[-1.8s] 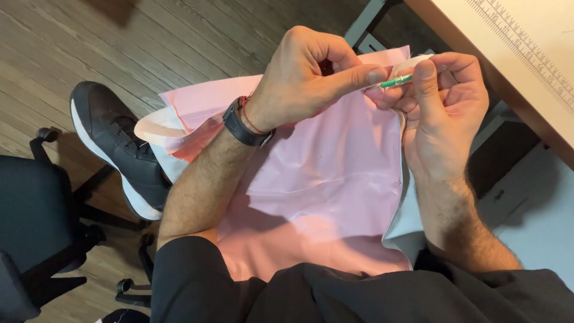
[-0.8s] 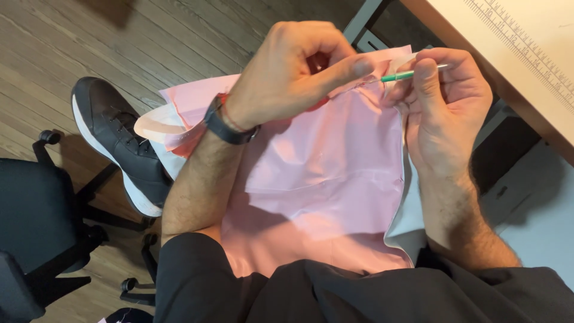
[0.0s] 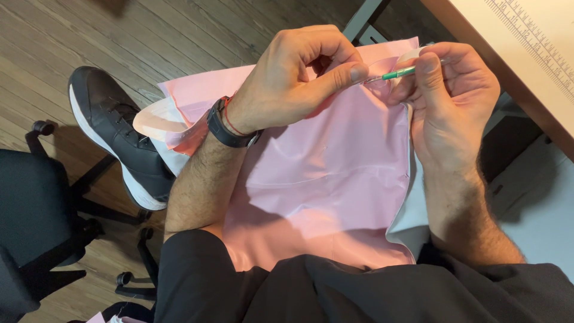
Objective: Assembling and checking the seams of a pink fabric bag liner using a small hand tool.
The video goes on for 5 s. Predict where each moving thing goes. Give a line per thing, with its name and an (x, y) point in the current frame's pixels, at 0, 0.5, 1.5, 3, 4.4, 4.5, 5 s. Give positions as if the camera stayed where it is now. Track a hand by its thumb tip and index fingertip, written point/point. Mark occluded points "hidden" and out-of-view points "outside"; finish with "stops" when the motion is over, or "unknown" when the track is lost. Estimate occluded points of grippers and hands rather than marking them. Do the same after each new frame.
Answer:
pink fabric bag liner: (318, 166) (318, 165) (314, 161) (318, 166) (299, 162) (298, 162) (302, 184)
green seam ripper with clear handle: (408, 71) (407, 72) (417, 89) (395, 63) (374, 60) (373, 58) (377, 77)
left hand: (360, 73)/(348, 74) (359, 73)/(348, 75) (356, 57)/(350, 72) (372, 58)/(364, 64) (318, 60)/(306, 62) (320, 59)/(308, 60) (338, 114)/(324, 100)
right hand: (430, 62)/(422, 62) (431, 60)/(423, 60) (461, 80)/(473, 49) (416, 47)/(410, 40) (389, 50)/(390, 53) (389, 48)/(391, 51) (400, 56)/(386, 53)

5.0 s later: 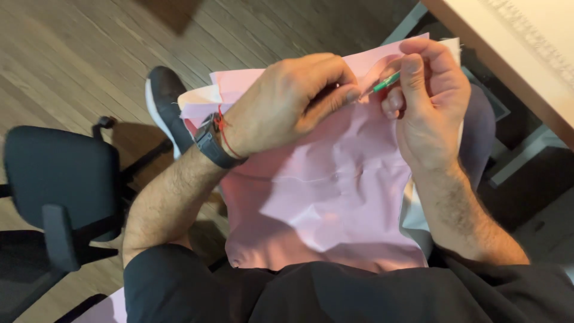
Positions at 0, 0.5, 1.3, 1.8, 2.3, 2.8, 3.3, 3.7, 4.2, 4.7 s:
pink fabric bag liner: (323, 163) outside outside (402, 306) outside outside outside outside outside outside
green seam ripper with clear handle: (395, 78) hidden (546, 304) (446, 293) outside outside outside outside outside outside

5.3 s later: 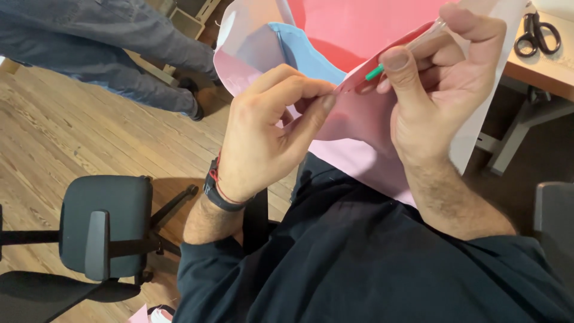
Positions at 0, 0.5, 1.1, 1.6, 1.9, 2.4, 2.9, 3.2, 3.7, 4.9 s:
pink fabric bag liner: (359, 72) (350, 76) (346, 73) (340, 75) (342, 72) (341, 74) (337, 82) (334, 85) (392, 85) (408, 43)
green seam ripper with clear handle: (382, 67) (367, 72) (366, 71) (355, 78) (365, 72) (363, 76) (361, 74) (352, 93) outside outside
left hand: (329, 101)/(333, 90) (325, 104)/(328, 91) (322, 102)/(325, 92) (319, 101)/(326, 89) (316, 102)/(326, 89) (319, 104)/(328, 94) (321, 104)/(325, 94) (318, 103)/(323, 94) outside outside
right hand: (390, 56)/(439, 28) (375, 58)/(420, 27) (378, 57)/(408, 33) (361, 62)/(390, 34) (375, 58)/(410, 32) (370, 61)/(407, 27) (373, 56)/(393, 32) (359, 70)/(376, 42) outside outside

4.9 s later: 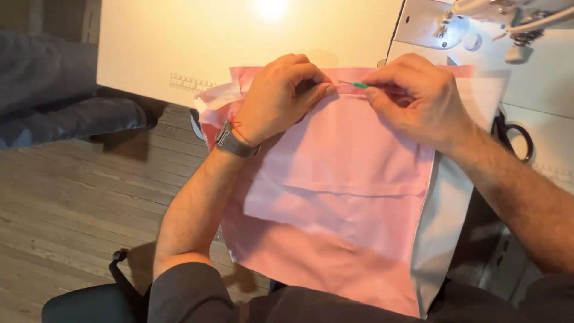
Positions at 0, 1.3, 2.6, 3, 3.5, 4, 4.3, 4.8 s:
pink fabric bag liner: (345, 179) (341, 168) (340, 171) (339, 170) (341, 172) (338, 173) stops
green seam ripper with clear handle: (366, 86) (372, 91) (358, 94) (350, 95) (359, 93) (346, 93) stops
left hand: (333, 89)/(323, 86) (342, 112)/(341, 99) (338, 120)/(345, 88) (338, 120)/(343, 85) (337, 121)/(343, 83) (337, 122)/(342, 83) (313, 111)/(310, 101) (317, 124)/(319, 93)
right hand: (369, 93)/(369, 79) (377, 99)/(375, 85) (368, 106)/(363, 90) (362, 107)/(356, 90) (371, 103)/(366, 87) (362, 103)/(355, 88) stops

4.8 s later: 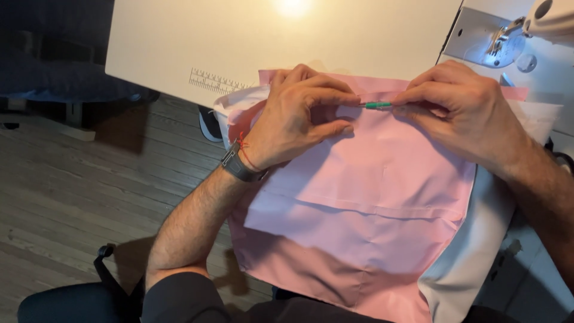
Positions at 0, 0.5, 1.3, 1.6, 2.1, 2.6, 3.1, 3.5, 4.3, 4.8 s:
green seam ripper with clear handle: (387, 105) (386, 106) (380, 107) (391, 103) (387, 105) (380, 106) (374, 107) (383, 105) stops
left hand: (352, 137)/(358, 104) (352, 136)/(360, 101) (351, 135)/(361, 94) (353, 134)/(363, 95) (353, 135)/(365, 95) (352, 135)/(362, 95) (352, 134)/(363, 94) (333, 100)/(327, 96) (327, 106)/(329, 97) (340, 128)/(333, 91)
right hand: (400, 117)/(395, 101) (397, 118)/(395, 102) (393, 116)/(392, 105) (404, 115)/(403, 102) (402, 117)/(399, 103) (393, 115)/(393, 104) (387, 118)/(380, 102) (391, 117)/(388, 103) stops

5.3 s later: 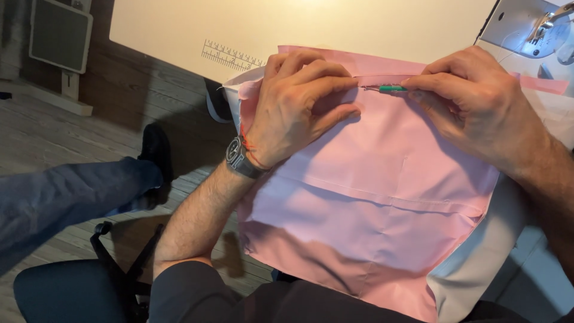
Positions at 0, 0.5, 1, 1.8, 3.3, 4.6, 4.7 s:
pink fabric bag liner: (379, 179) (377, 184) (377, 186) (371, 185) (366, 186) (355, 178) (354, 179)
green seam ripper with clear handle: (401, 89) (387, 92) (388, 88) (366, 87) (414, 49) (333, 81) (331, 82)
left hand: (356, 116)/(350, 83) (358, 119)/(354, 63) (344, 86)/(336, 81) (336, 75)/(331, 69) (291, 92)/(274, 60) (274, 71)/(273, 70) (274, 70)/(274, 71)
right hand: (416, 105)/(409, 87) (403, 103)/(399, 88) (400, 100)/(396, 86) (379, 97)/(376, 85) (422, 63)/(423, 49) (342, 90)/(344, 84) (338, 88)/(340, 80)

